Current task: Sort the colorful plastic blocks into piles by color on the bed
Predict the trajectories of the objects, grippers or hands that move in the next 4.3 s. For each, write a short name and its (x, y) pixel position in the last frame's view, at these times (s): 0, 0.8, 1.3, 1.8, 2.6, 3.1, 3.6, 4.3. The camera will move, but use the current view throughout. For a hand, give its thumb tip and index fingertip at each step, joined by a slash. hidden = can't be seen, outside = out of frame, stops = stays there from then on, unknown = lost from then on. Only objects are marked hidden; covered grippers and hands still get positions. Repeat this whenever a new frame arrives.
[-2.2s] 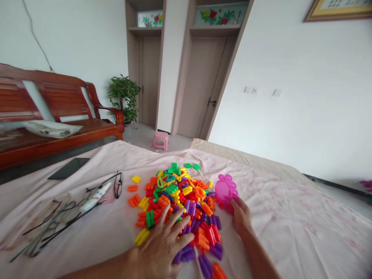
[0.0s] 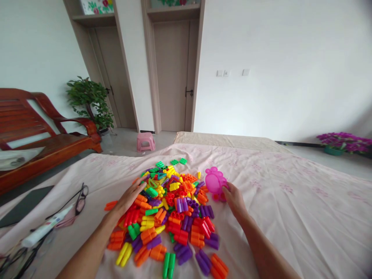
pink crab-shaped plastic plate: (215, 183) (198, 186) (178, 171) (212, 187) (207, 208) (200, 202) (174, 174) (209, 185)
left hand: (146, 182)/(149, 176) (157, 185)/(161, 177) (151, 172)/(157, 168) (132, 195)/(137, 188) (155, 247)/(147, 214) (165, 225)/(161, 201) (160, 196)/(159, 182) outside/(201, 266)
right hand: (222, 187)/(221, 190) (200, 192)/(197, 194) (185, 180)/(181, 181) (218, 189)/(216, 189) (214, 219)/(212, 221) (196, 207)/(196, 209) (185, 181)/(181, 176) (215, 191)/(216, 192)

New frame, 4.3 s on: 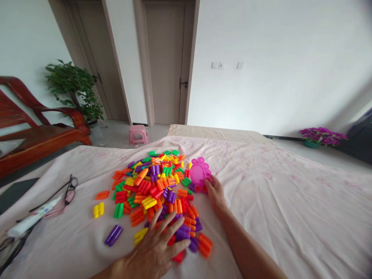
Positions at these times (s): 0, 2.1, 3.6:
pile of colorful plastic blocks: (158, 195) hidden (151, 185)
right hand: (204, 178)/(205, 180) (206, 179)/(205, 179) (196, 186)/(192, 177)

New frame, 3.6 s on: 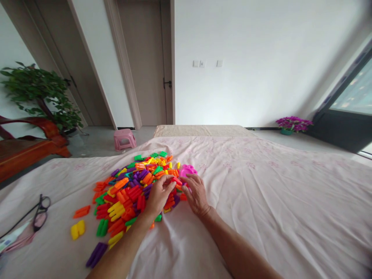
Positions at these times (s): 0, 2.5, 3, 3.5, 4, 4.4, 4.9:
pink crab-shaped plastic plate: (188, 173) (167, 161) (183, 158) (179, 167) (176, 177) (161, 162) (192, 180)
pile of colorful plastic blocks: (135, 192) (143, 200) (143, 203) (146, 204) (149, 205) (146, 208) (148, 208)
left hand: (176, 181)/(175, 179) (135, 161)/(142, 164) (104, 181)/(110, 179) unknown
right hand: (183, 185)/(179, 177) (168, 161)/(163, 157) (188, 156)/(186, 150) unknown

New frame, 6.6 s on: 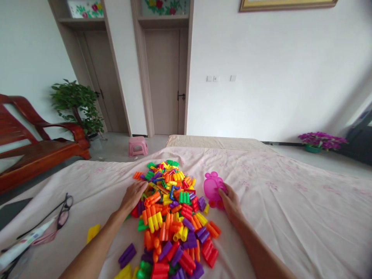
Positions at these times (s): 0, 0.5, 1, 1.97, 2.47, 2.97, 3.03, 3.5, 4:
pink crab-shaped plastic plate: (214, 189) (214, 189) (215, 188) (214, 188) (217, 188) (202, 191) (200, 192) (172, 187) (222, 204)
pile of colorful plastic blocks: (171, 219) (174, 214) (174, 210) (178, 210) (176, 225) (175, 222) (175, 222) (163, 211) (157, 221)
left hand: (147, 184)/(150, 185) (153, 173)/(156, 177) (161, 167)/(162, 167) (185, 166)/(186, 163) (183, 192)/(186, 182) outside/(168, 235) (162, 261)/(167, 227) (130, 220)/(131, 199) outside

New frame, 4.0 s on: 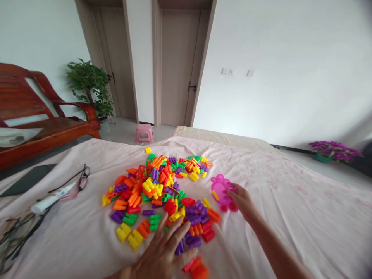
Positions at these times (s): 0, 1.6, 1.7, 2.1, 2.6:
pink crab-shaped plastic plate: (223, 192) (188, 162) (185, 165) (195, 152) (203, 158)
pile of colorful plastic blocks: (162, 198) (156, 190) (156, 191) (158, 192) (155, 194)
left hand: (184, 271)/(198, 247) (154, 155)/(152, 152) (153, 156)/(151, 153) (163, 157)/(162, 158) (131, 158)/(136, 160)
right hand: (226, 189)/(224, 184) (196, 167)/(189, 162) (194, 168)/(187, 163) (200, 154)/(196, 150) (208, 159)/(204, 155)

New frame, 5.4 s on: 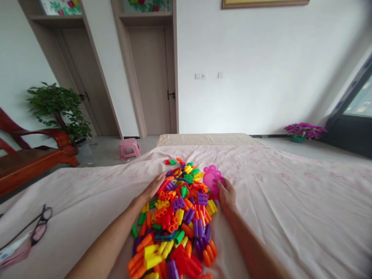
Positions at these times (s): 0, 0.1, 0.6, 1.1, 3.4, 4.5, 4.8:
pink crab-shaped plastic plate: (212, 181) (213, 181) (213, 182) (213, 182) (204, 180) (207, 180) (200, 173)
pile of colorful plastic blocks: (174, 219) (174, 221) (174, 223) (179, 208) (177, 197) (171, 192) (171, 194)
left hand: (162, 177)/(168, 174) (158, 185)/(161, 178) outside/(135, 265) (180, 229)/(178, 199) (169, 217)/(160, 193) (204, 213)/(209, 204) (190, 184)/(191, 178)
right hand: (217, 180)/(217, 178) (218, 180)/(218, 178) (219, 182)/(218, 179) (219, 182)/(217, 179) (208, 182)/(204, 179) (210, 176)/(206, 175) (205, 173)/(200, 170)

